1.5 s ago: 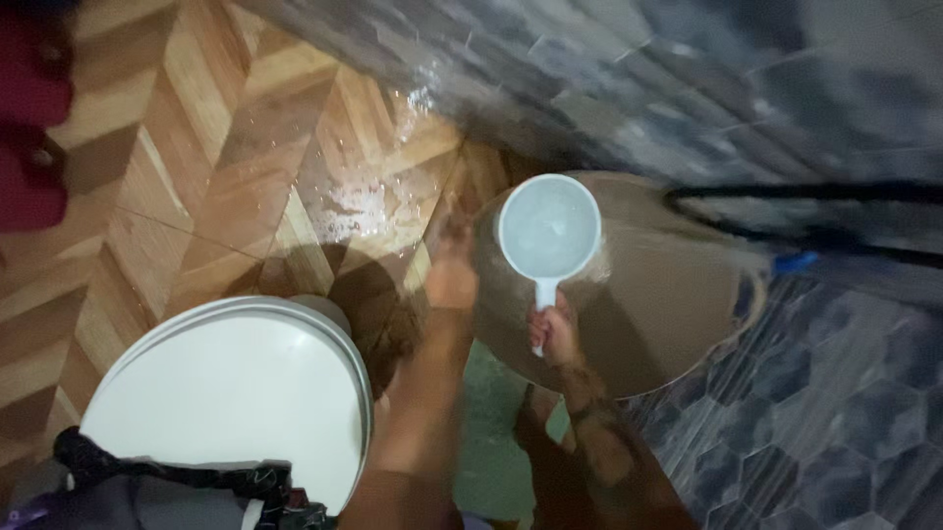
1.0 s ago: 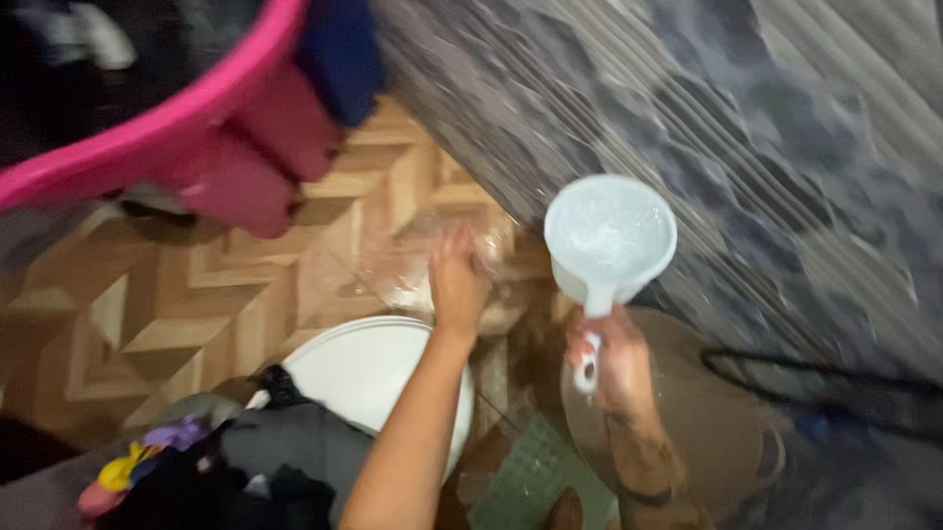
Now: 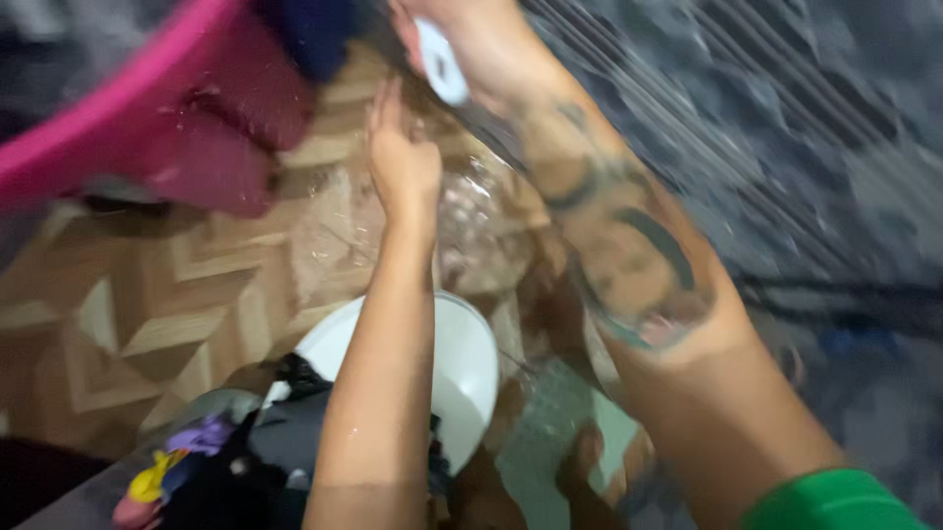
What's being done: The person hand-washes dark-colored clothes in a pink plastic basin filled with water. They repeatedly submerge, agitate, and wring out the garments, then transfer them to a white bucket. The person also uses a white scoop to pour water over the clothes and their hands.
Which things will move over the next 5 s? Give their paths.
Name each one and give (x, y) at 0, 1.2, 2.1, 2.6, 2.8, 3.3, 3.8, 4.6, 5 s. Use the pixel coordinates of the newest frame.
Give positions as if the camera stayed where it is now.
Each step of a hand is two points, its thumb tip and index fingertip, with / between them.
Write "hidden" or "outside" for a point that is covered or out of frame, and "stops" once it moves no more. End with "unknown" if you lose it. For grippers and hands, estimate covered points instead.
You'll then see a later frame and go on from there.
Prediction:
white plastic scoop: (439, 59) (600, 342) (696, 248) outside outside outside (805, 345) hidden hidden
left hand: (413, 132)/(396, 77) (512, 298)/(536, 269) (567, 289)/(567, 248) (248, 151)/(175, 70) (153, 167)/(49, 72) (405, 206)/(382, 123) (754, 291)/(778, 214) (340, 21)/outside (190, 40)/outside
right hand: outside (563, 347)/(563, 345) (683, 326)/(677, 318) outside outside outside (818, 271)/(776, 283) outside outside

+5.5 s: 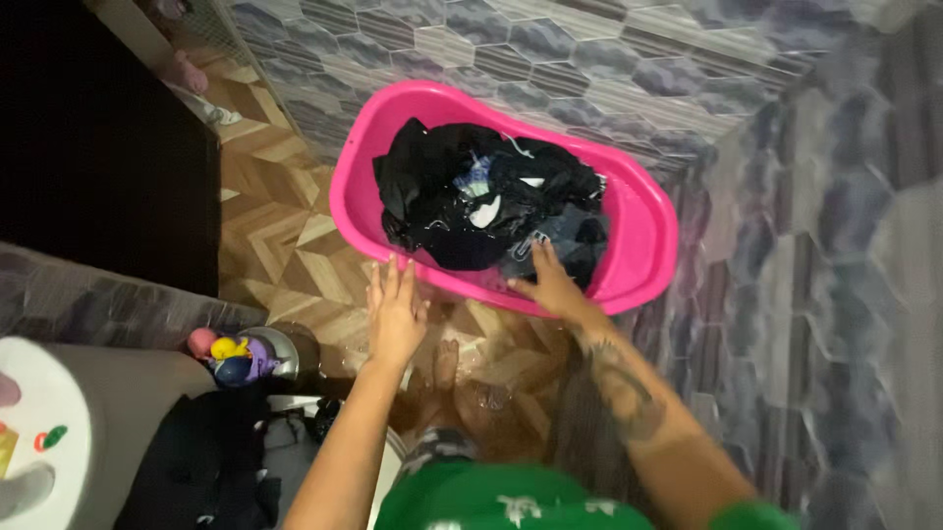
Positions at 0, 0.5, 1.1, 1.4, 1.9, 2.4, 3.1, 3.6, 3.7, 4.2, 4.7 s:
dark garment with blue and white print: (477, 206) (477, 206) (480, 221) (480, 247) (465, 229) (481, 264) (486, 234) (475, 229) (483, 210) (540, 135) (477, 103)
left hand: (424, 299)/(411, 254) (406, 245)/(400, 212) (455, 271)/(439, 232) (467, 284)/(452, 252) (441, 251)/(428, 230) (452, 248)/(444, 249) (460, 221)/(432, 216) (476, 260)/(431, 204) (489, 212)/(444, 174) (552, 114)/(561, 52) (482, 85)/(479, 73)
right hand: (513, 283)/(539, 240) (509, 226)/(529, 218) (478, 224)/(504, 199) (472, 272)/(488, 245) (484, 231)/(481, 211) (499, 269)/(499, 264) (491, 248)/(502, 239) (494, 226)/(487, 224) (511, 201)/(497, 186) (563, 94)/(522, 90) (504, 80)/(508, 57)

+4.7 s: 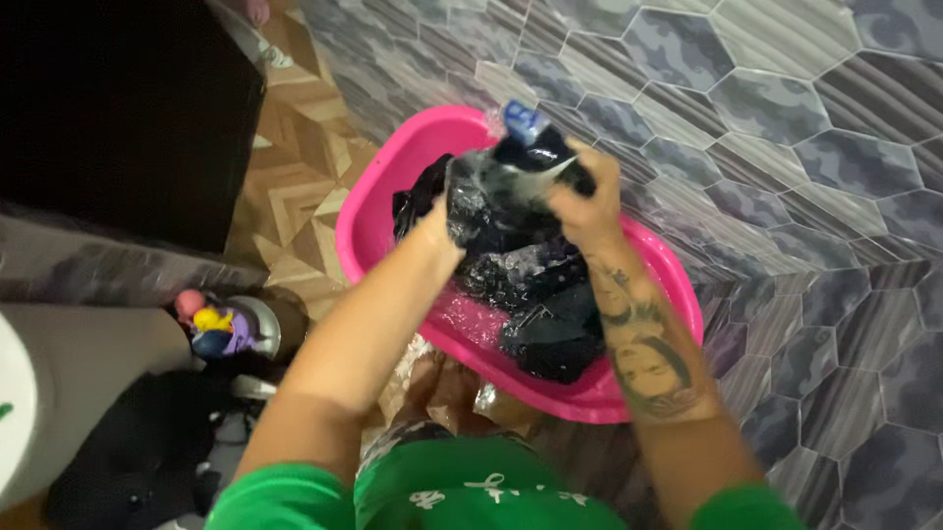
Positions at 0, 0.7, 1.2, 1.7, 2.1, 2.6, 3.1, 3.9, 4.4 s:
dark garment with blue and white print: (516, 184) (352, 335) (135, 474) (139, 431) stops
black garment: (420, 199) (420, 199) (420, 199) (420, 199) (420, 199) (445, 215) (525, 268) (459, 277) (466, 256)
left hand: (523, 178)/(525, 162) (300, 368)/(283, 341) outside/(88, 518) (219, 388)/(188, 356) (400, 289)/(392, 249) (421, 281)/(407, 242) (459, 267)/(462, 254) (487, 265)/(477, 237) (467, 233)/(439, 224)
right hand: (545, 193)/(558, 167) (361, 282)/(346, 299) (117, 435)/(154, 415) (318, 290)/(323, 286) (500, 231)/(525, 216) (474, 257)/(476, 235) (610, 295)/(600, 266) (483, 315)/(505, 288) (478, 268)/(487, 251)

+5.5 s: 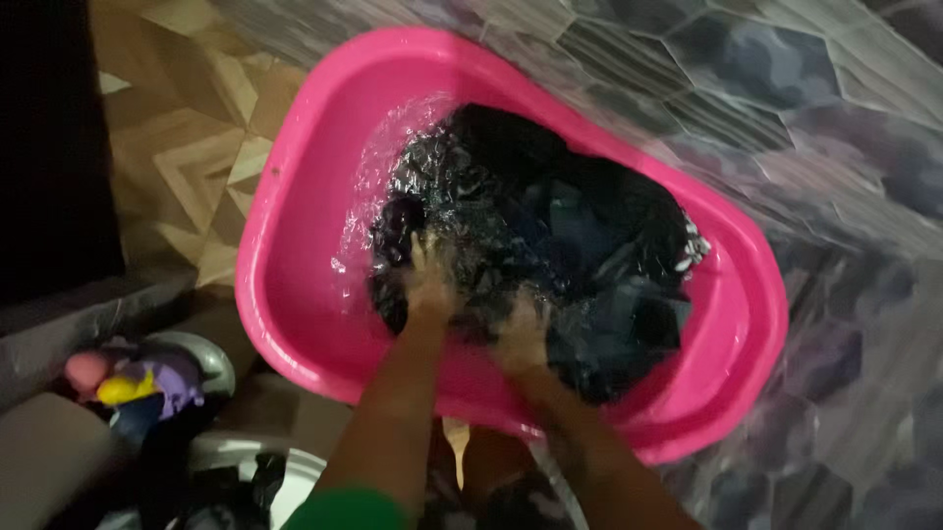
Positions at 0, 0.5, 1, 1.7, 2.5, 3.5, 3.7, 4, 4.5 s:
black garment: (464, 280) (524, 339) outside outside (813, 445) outside outside (918, 158) (743, 299)
left hand: (455, 300)/(453, 244) (525, 385)/(439, 283) (601, 282)/(513, 173) unknown
right hand: (489, 344)/(502, 310) (579, 418)/(579, 348) unknown

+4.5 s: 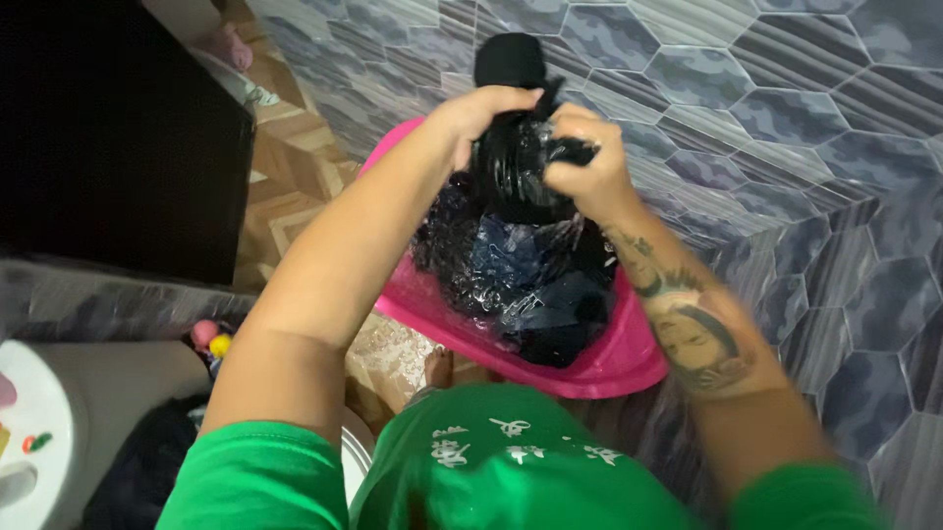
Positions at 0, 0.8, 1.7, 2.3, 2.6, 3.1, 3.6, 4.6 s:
black garment: (519, 147) (380, 251) (151, 477) (159, 444) stops
black garment: (470, 197) (470, 197) (470, 197) (470, 197) (456, 234) (472, 261) (570, 216) (466, 267)
left hand: (535, 97)/(540, 118) (316, 265)/(327, 257) (173, 504)/(130, 502) (302, 313)/(288, 285) (388, 267)/(382, 243) (411, 291)/(399, 261) (503, 267)/(485, 213) (450, 259)/(443, 238)
right hand: (548, 167)/(555, 153) (415, 179)/(408, 197) (190, 467)/(171, 439) (397, 277)/(395, 257) (445, 221)/(457, 188) (454, 273)/(459, 270) (565, 178)/(555, 169) (463, 258)/(475, 209)

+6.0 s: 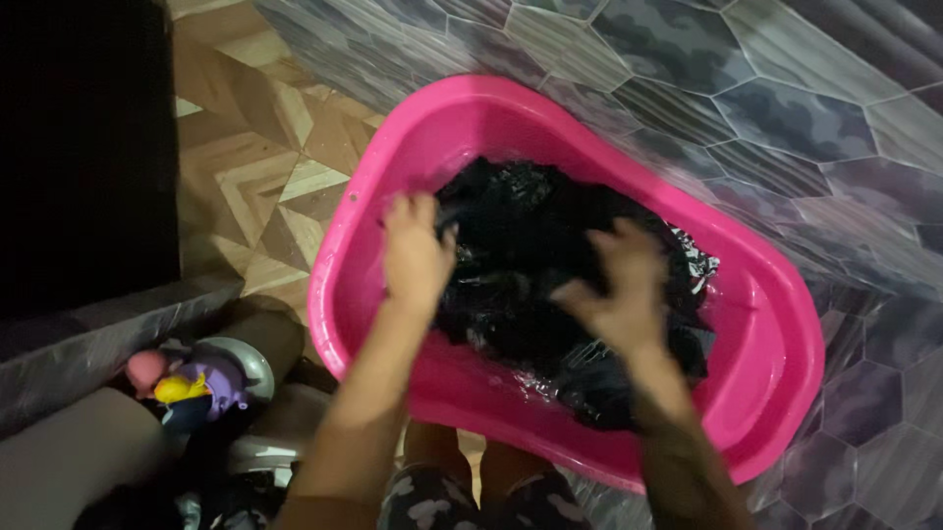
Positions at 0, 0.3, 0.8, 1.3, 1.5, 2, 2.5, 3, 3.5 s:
black garment: (508, 258) (496, 265) (490, 244) (495, 274) (485, 280) (509, 290) (714, 427) (643, 399) (614, 383)
left hand: (454, 227)/(432, 198) (491, 273)/(483, 252) (454, 222)/(459, 196) (487, 272)/(462, 242) (478, 292)/(459, 258) (491, 329)/(447, 269) (674, 287)/(693, 219) (491, 215)/(546, 206) (559, 136)/(530, 145)
right hand: (559, 293)/(596, 234) (504, 297)/(537, 241) (513, 255)/(524, 223) (542, 227)/(546, 215) (502, 286)/(507, 263) (555, 292)/(555, 273) (836, 309)/(732, 306) (843, 304)/(730, 255) outside

